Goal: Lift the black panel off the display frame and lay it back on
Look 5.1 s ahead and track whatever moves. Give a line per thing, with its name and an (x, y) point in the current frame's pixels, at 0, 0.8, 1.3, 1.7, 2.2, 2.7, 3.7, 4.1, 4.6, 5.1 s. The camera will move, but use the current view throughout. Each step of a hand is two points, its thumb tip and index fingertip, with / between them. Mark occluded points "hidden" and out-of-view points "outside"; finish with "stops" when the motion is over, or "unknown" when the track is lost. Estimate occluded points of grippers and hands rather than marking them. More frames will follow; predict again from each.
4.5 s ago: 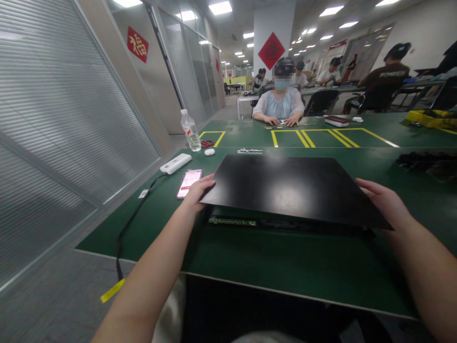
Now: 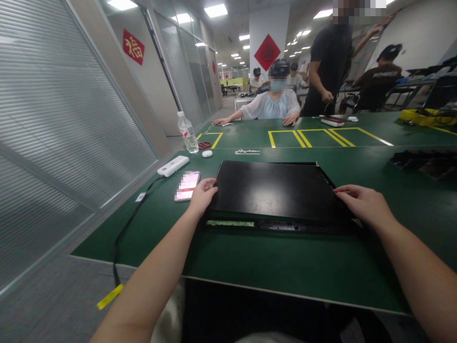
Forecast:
left hand: (219, 189)/(217, 181) (218, 190)/(217, 182) (217, 187)/(215, 178) (215, 182)/(217, 175) (220, 185)/(218, 180) (220, 186)/(218, 182) (222, 189)/(218, 183) (219, 193)/(219, 189) stops

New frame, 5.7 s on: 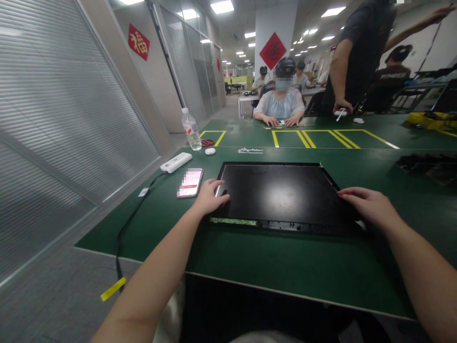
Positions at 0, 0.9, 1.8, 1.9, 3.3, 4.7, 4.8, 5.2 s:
left hand: (227, 196)/(224, 183) (223, 217)/(234, 198) (223, 215)/(234, 193) (223, 215)/(234, 194) (215, 193)/(218, 189) (223, 184)/(216, 173) (224, 183)/(221, 175) (224, 183)/(224, 172)

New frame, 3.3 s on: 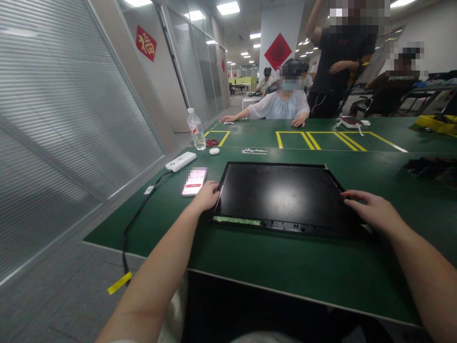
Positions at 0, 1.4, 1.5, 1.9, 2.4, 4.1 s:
flat black panel: (281, 192) (283, 187) (283, 186) (282, 186) (282, 186) (288, 174)
left hand: (218, 192)/(221, 188) (227, 184)/(220, 172) (228, 182)/(224, 175) (228, 182)/(228, 172) (225, 188)/(230, 172) (214, 181)/(221, 159)
right hand: (345, 199)/(341, 198) (346, 200)/(342, 197) (346, 201)/(342, 198) (346, 201)/(342, 197) (345, 201)/(341, 197) (368, 187)/(358, 183)

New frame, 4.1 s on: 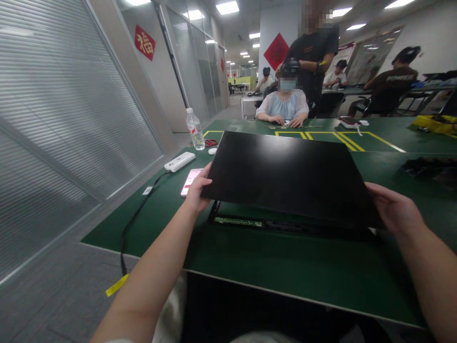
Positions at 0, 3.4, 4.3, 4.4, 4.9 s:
flat black panel: (287, 174) hidden (395, 177) (393, 176) (346, 170)
left hand: (212, 182)/(220, 160) (231, 196)/(233, 190) (230, 193)/(232, 185) (229, 192)/(231, 184) (224, 177)/(224, 174)

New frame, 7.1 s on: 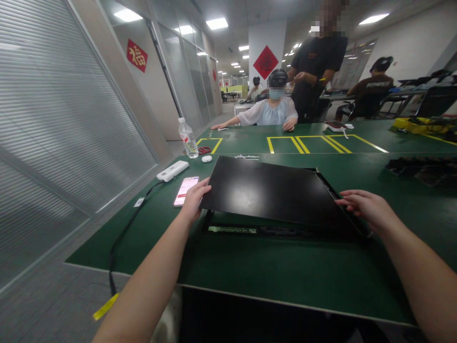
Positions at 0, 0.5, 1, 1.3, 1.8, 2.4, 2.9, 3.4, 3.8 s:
left hand: (213, 187)/(215, 179) (218, 190)/(220, 183) (220, 192)/(222, 184) (222, 193)/(223, 184) (225, 194)/(224, 188) (226, 194)/(224, 187) (226, 194)/(224, 187) (224, 193)/(222, 187) (223, 198)/(222, 192)

